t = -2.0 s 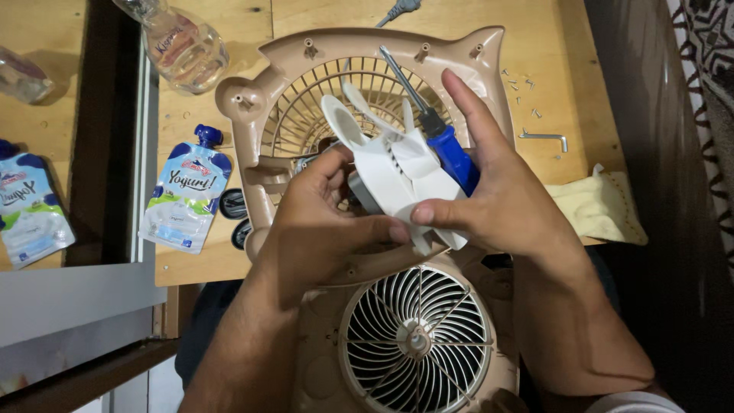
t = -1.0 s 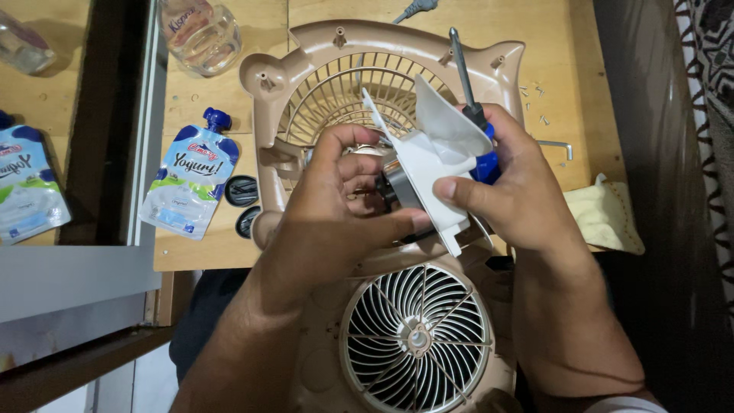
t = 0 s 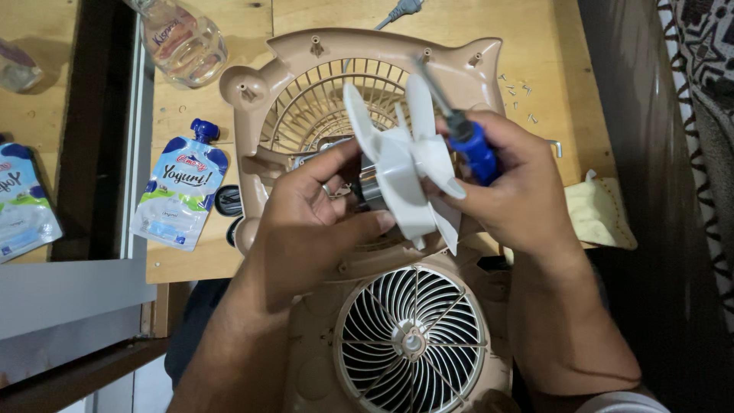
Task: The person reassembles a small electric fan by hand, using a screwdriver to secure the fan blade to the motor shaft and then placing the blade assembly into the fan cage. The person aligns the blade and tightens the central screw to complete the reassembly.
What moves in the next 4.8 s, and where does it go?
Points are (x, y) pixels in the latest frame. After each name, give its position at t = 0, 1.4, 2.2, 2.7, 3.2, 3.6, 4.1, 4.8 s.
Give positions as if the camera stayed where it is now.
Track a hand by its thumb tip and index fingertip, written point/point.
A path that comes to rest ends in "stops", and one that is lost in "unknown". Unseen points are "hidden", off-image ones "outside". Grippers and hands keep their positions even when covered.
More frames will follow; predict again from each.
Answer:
white fan blade and motor assembly: (401, 172) (443, 147) (443, 147) (443, 148) (442, 152) (442, 152) (439, 146) (430, 147)
blue-handled screwdriver: (459, 126) (526, 109) (504, 96) (514, 94) (506, 92) (513, 58) (469, 44) (457, 50)
left hand: (388, 223)/(380, 142) (417, 216)/(369, 137) (405, 221)/(372, 144) (404, 219)/(368, 143) (409, 222)/(368, 143) (402, 217)/(363, 154) (407, 221)/(368, 151) (406, 216)/(373, 142)
right hand: (433, 182)/(439, 131) (464, 149)/(463, 116) (482, 158)/(454, 127) (470, 152)/(460, 123) (471, 159)/(457, 132) (471, 161)/(460, 141) (464, 158)/(456, 126) (457, 153)/(441, 131)

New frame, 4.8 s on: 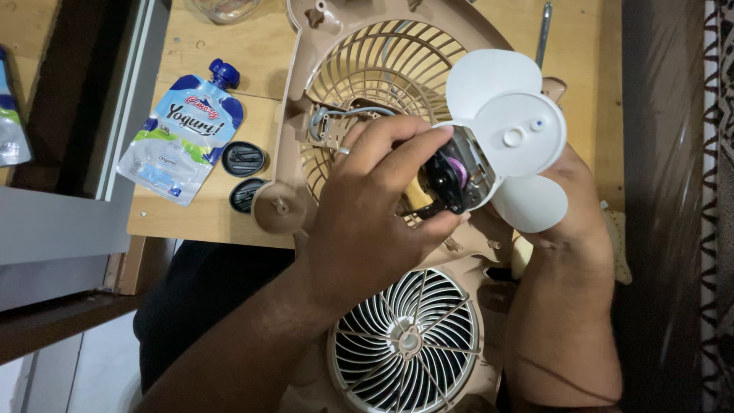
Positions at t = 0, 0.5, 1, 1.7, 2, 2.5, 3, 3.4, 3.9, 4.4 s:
white fan blade and motor assembly: (491, 149) (488, 146) (473, 155) (449, 144) (419, 99) (427, 110) (393, 99) (389, 88) (396, 84) (359, 56)
blue-handled screwdriver: (541, 52) (544, 83) (549, 109) (551, 125) (484, 110) (480, 65) (518, 108) (556, 141) (651, 98) (560, 130)
beige rear fan housing with cage: (401, 117) (401, 117) (401, 117) (401, 117) (401, 117) (401, 117) (401, 117) (410, 131) (424, 134) (411, 139)
left hand: (455, 217)/(448, 130) (448, 208)/(447, 120) (445, 217)/(434, 120) (409, 150)/(398, 81) (377, 112)/(375, 57) (375, 112)/(408, 92) (378, 134)/(336, 81) (359, 118)/(350, 85) (369, 124)/(342, 74) (346, 99)/(322, 54)
right hand: (508, 162)/(493, 135) (505, 157)/(492, 139) (505, 155)/(493, 140) (508, 169)/(496, 115) (488, 147)/(487, 95) (464, 137)/(452, 122) (475, 167)/(510, 101) (493, 197)/(583, 117) (599, 108)/(619, 119) (507, 177)/(544, 168)

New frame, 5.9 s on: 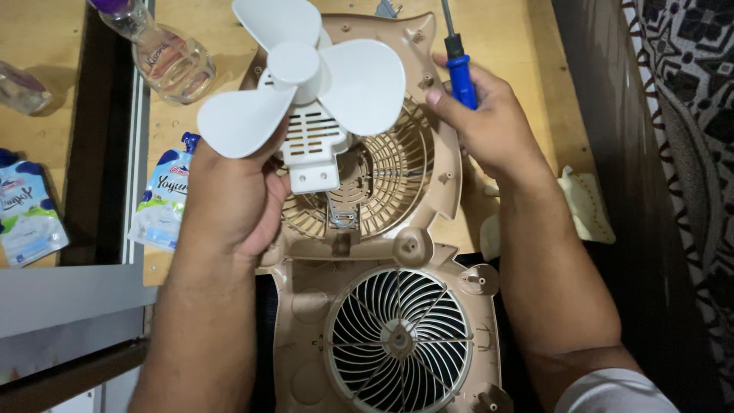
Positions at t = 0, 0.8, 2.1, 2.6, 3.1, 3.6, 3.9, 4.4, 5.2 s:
white fan blade and motor assembly: (303, 94) (319, 127) (412, 169) (409, 149) (419, 131) (408, 134) (393, 134) (395, 145) (398, 138)
blue-handled screwdriver: (455, 53) (481, 208) (466, 214) stops
beige rear fan housing with cage: (358, 143) (325, 130) (325, 130) (325, 130) (325, 130) (332, 136) (324, 139) (323, 135) (336, 152)
left hand: (272, 114)/(278, 90) (298, 160)/(283, 133) (393, 212)/(351, 139) (369, 201)/(354, 134) (217, 144)/(125, 83) (291, 174)/(250, 106) (293, 170)/(249, 100) (314, 161)/(253, 93) (302, 147)/(272, 92)
right hand: (431, 96)/(436, 62) (479, 172)/(496, 158) (429, 184)/(434, 127) (438, 166)/(432, 111) (434, 145)/(420, 113) (424, 136)/(406, 111) (411, 132)/(394, 109) (407, 148)/(388, 118) (403, 145)/(389, 119)

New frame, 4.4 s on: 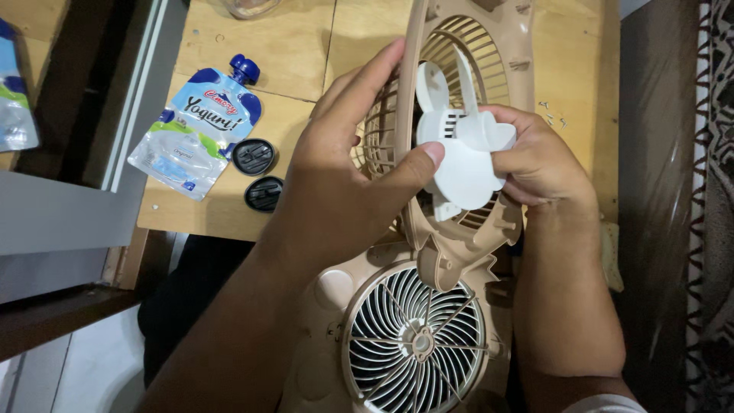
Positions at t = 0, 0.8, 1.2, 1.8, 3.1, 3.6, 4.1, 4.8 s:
white fan blade and motor assembly: (461, 147) (465, 140) (465, 144) (459, 138) (487, 140) (505, 138) (507, 141) (537, 140)
beige rear fan housing with cage: (453, 124) (453, 144) (463, 133) (460, 125) (447, 137) (439, 140) (442, 142) (451, 147)
left hand: (434, 150)/(397, 42) (431, 131)/(407, 48) (425, 164)/(396, 58) (408, 167)/(379, 59) (417, 149)/(381, 58) (404, 122)/(358, 56) (399, 118)/(356, 63) (409, 135)/(370, 69)
right hand: (476, 156)/(462, 115) (472, 151)/(460, 116) (487, 163)/(476, 116) (463, 184)/(504, 75) (478, 160)/(509, 70) (524, 147)/(518, 95) (533, 143)/(519, 100) (565, 133)/(537, 113)

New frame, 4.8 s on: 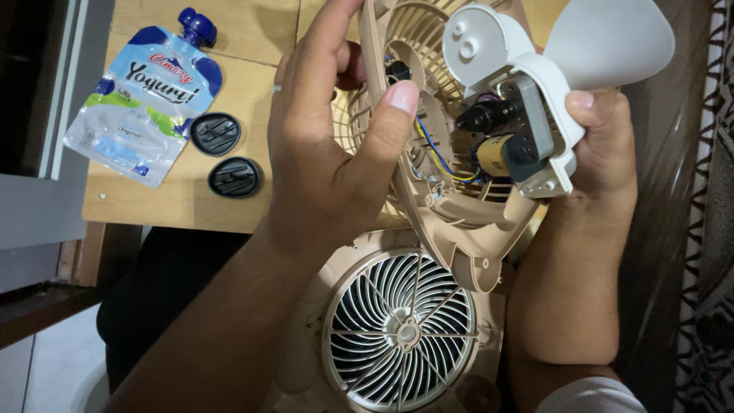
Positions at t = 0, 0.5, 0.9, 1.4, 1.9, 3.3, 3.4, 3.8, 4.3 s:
white fan blade and motor assembly: (539, 106) (546, 101) (522, 104) (510, 114) (507, 108) (516, 119) stops
beige rear fan housing with cage: (445, 115) (436, 106) (434, 77) (434, 77) (434, 77) (434, 77) (434, 77) (434, 77) (431, 87)
left hand: (400, 100)/(351, 13) (410, 99)/outside (482, 193)/(470, 63) (478, 195)/(465, 76) (494, 199)/(461, 68) (486, 219)/(501, 44) (497, 222)/(514, 43) (480, 125)/outside (347, 50)/(398, 55)
right hand: (572, 97)/(540, 75) (579, 96)/(553, 44) (550, 111)/(536, 53) (535, 150)/(558, 21) (547, 105)/(588, 44) (549, 147)/(506, 113) (536, 148)/(500, 111) (554, 151)/(528, 81) (542, 136)/(523, 89)

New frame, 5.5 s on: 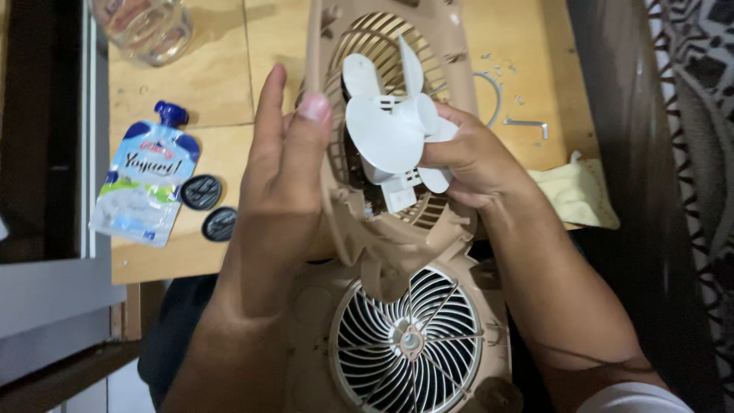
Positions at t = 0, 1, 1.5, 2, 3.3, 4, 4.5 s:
white fan blade and motor assembly: (392, 128) (392, 128) (389, 124) (397, 126) (378, 134) (377, 128) (372, 130)
beige rear fan housing with cage: (392, 128) (379, 134) (376, 133) (386, 143) (381, 134) (378, 129) (363, 124)
left hand: (314, 107)/(284, 65) (309, 90)/(309, 67) (300, 90)/(320, 62) (318, 97)/(348, 86) (279, 103)/(296, 82) (281, 138)/(300, 87) (265, 136)/(290, 88)
right hand: (402, 152)/(386, 113) (398, 137)/(386, 113) (402, 142)/(392, 116) (406, 138)/(393, 124) (407, 149)/(390, 124) stops

